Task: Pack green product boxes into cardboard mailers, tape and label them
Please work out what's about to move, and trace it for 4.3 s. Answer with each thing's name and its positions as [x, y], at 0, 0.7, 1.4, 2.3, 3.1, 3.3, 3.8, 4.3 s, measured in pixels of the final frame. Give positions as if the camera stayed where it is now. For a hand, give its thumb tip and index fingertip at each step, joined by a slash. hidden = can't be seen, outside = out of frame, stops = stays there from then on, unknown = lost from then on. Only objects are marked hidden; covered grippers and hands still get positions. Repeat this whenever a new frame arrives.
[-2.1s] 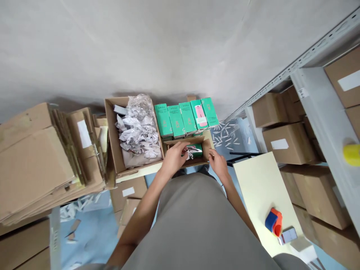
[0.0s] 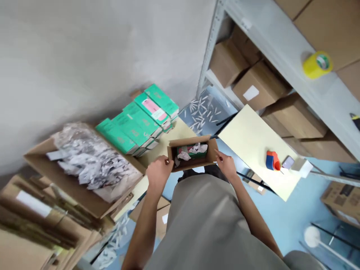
small cardboard mailer box: [192, 153] [265, 140] [266, 139] [262, 141] stops
wad of crumpled packing paper: [192, 151] [269, 139] [268, 138] hidden hidden hidden hidden hidden
orange and blue tape dispenser: [273, 160] [273, 160] [273, 160] [273, 158] [281, 138] [278, 138] [277, 140] [280, 140]
left hand: [169, 160]/[169, 163] [252, 131]/[249, 133] [255, 136]/[263, 122] [251, 133]/[251, 130] [254, 133]/[254, 131] [260, 130]/[257, 136] [263, 133]/[259, 138] [243, 126]/[241, 127]
right hand: [218, 156]/[213, 150] [277, 157]/[278, 149] [272, 150]/[278, 145] [266, 160]/[269, 159] [285, 143]/[277, 144] [282, 144]/[273, 143] [281, 146]/[273, 145] [282, 145]/[277, 148]

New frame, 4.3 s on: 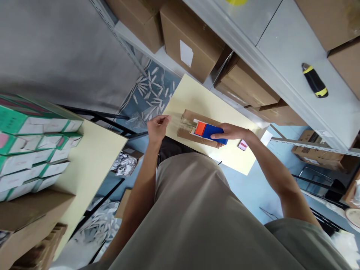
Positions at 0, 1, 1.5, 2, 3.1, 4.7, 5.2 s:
small cardboard mailer box: [199, 130] [204, 132] [204, 132] [203, 131] [203, 134] [207, 119] [206, 121]
orange and blue tape dispenser: [210, 132] [210, 134] [248, 147] [237, 143] [291, 36] [286, 44] [286, 44]
left hand: [171, 117]/[171, 118] [192, 117]/[193, 110] [192, 116]/[192, 110] [191, 116]/[192, 110] [191, 119]/[189, 108] [185, 128]/[186, 124] [193, 126]/[189, 121]
right hand: [210, 140]/[212, 141] [210, 143]/[209, 140] [245, 152]/[249, 154] [229, 145]/[232, 145] [283, 54]/[296, 40] [220, 142]/[220, 132] [220, 137]/[214, 136]

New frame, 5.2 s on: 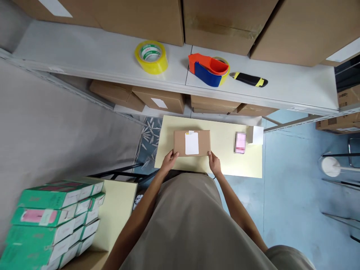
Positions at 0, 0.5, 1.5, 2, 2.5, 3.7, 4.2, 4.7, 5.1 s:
small cardboard mailer box: [192, 143] [207, 144] stops
white shipping label: hidden hidden [256, 132] [256, 132] [260, 121] [272, 119] [249, 134] [219, 146] [202, 155]
left hand: [180, 152]/[179, 149] [192, 151]/[192, 147] [235, 148]/[234, 148] [249, 145]/[250, 143] [251, 139]/[250, 131] [254, 141]/[249, 137] [253, 133]/[252, 138] [219, 147]/[215, 151] [201, 149]/[200, 144]
right hand: [209, 152]/[207, 151] [223, 157]/[217, 156] [255, 142]/[250, 137] [261, 134]/[257, 135] [270, 114]/[267, 118] [289, 114]/[281, 116] [250, 147]/[247, 144] [225, 153]/[221, 145] [203, 163]/[202, 151]

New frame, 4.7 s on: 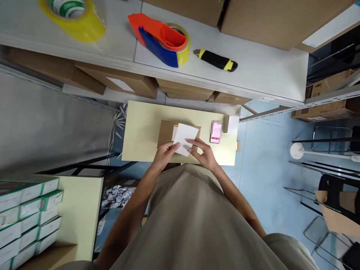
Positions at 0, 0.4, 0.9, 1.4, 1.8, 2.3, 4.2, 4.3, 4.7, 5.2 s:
white shipping label: [185, 140] [166, 150] [161, 155] [158, 146] [159, 143] [157, 143] [166, 150] [168, 148] [161, 145] [171, 149]
left hand: [181, 143]/[182, 145] [157, 146]/[163, 138] [144, 156]/[149, 156] [145, 161]/[150, 161] [134, 167]/[141, 165] [131, 167]/[136, 166] [80, 127]/[81, 129] unknown
right hand: [188, 149]/[185, 140] [161, 160]/[164, 146] [154, 155]/[167, 161] [147, 157]/[163, 166] [148, 155]/[156, 157] [145, 155]/[153, 157] [165, 155]/[168, 159] [166, 154]/[169, 157] [158, 163]/[157, 162] [176, 150]/[179, 152]

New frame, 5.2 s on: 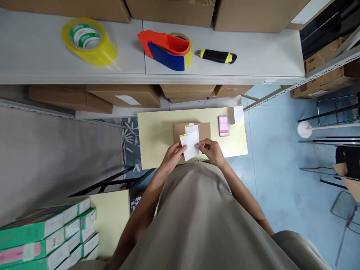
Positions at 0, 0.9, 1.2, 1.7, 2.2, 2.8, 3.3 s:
white shipping label: [190, 146] [195, 145] [192, 138] stops
left hand: [187, 145]/[189, 143] [192, 142]/[188, 142] [188, 137]/[185, 140] [186, 135]/[187, 136] [186, 134]/[186, 136] [185, 134]/[186, 135] [185, 136]/[183, 134]
right hand: [196, 145]/[197, 147] [202, 146]/[202, 149] [198, 138]/[199, 142] [198, 136]/[198, 137] [199, 135]/[198, 137] [195, 132]/[194, 125] [187, 142]/[188, 128]

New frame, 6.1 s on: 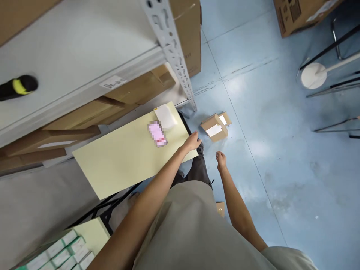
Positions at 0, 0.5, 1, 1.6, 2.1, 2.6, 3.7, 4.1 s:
white shipping label: [204, 129] [190, 122] hidden hidden hidden hidden hidden hidden
green product box: [40, 260] [40, 260] [40, 260] [40, 260] [38, 259] [35, 260] [74, 196] [78, 195]
left hand: [200, 140]/[199, 132] [140, 184]/[146, 178] outside/[71, 261] outside outside outside [69, 224]/[71, 212] [74, 222]/[67, 212]
right hand: [217, 150]/[217, 151] [176, 155]/[180, 153] [81, 232]/[95, 218] outside outside/[32, 268] outside [43, 225]/[57, 196] [28, 216]/[34, 195]

